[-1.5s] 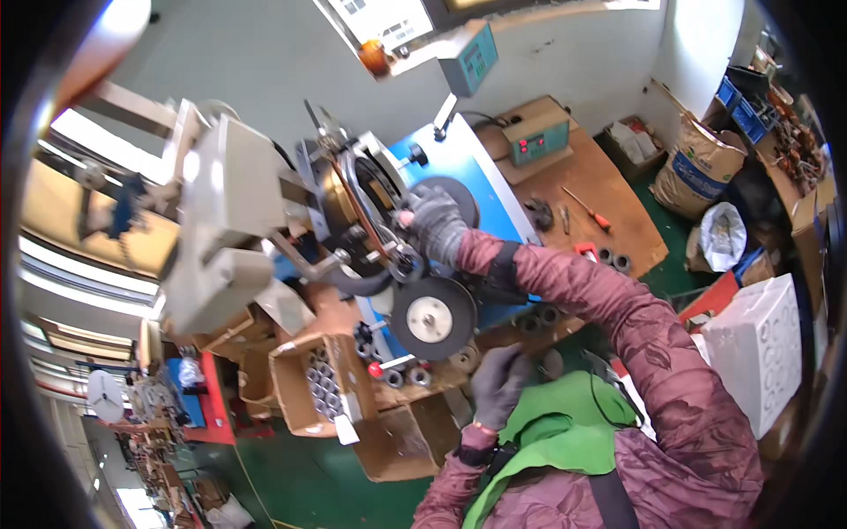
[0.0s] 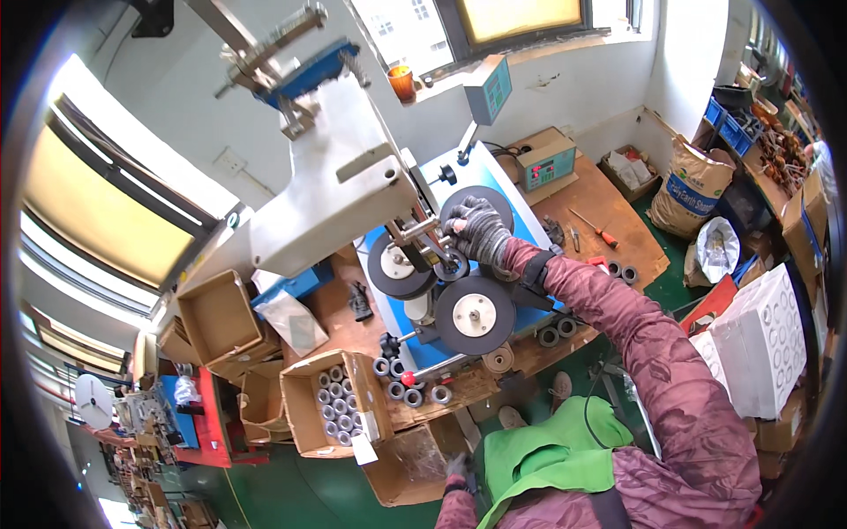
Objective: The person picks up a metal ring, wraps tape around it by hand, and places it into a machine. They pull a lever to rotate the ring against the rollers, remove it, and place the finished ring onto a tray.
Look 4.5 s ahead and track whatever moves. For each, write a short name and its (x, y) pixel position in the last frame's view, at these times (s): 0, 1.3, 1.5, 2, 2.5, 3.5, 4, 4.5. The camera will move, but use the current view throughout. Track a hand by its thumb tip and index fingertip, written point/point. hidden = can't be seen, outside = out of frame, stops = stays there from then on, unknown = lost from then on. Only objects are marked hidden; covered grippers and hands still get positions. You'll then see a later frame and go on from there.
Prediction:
small grey metal ring: (441, 394) (441, 394) (441, 394) (441, 394) (441, 394) (441, 394) (441, 394) (450, 412)
left hand: (464, 452)/(463, 453) (446, 456)/(448, 458) (453, 456)/(455, 458) (453, 451)/(457, 453) (446, 457)/(450, 459) (475, 451)/(473, 440) (451, 419)/(447, 407) (456, 412)/(450, 404)
right hand: (453, 241)/(450, 232) (441, 254)/(437, 245) (445, 250)/(442, 244) (442, 253)/(440, 244) (435, 257)/(436, 246) (496, 389)/(487, 378) (545, 410)/(537, 401) (524, 423)/(537, 422)

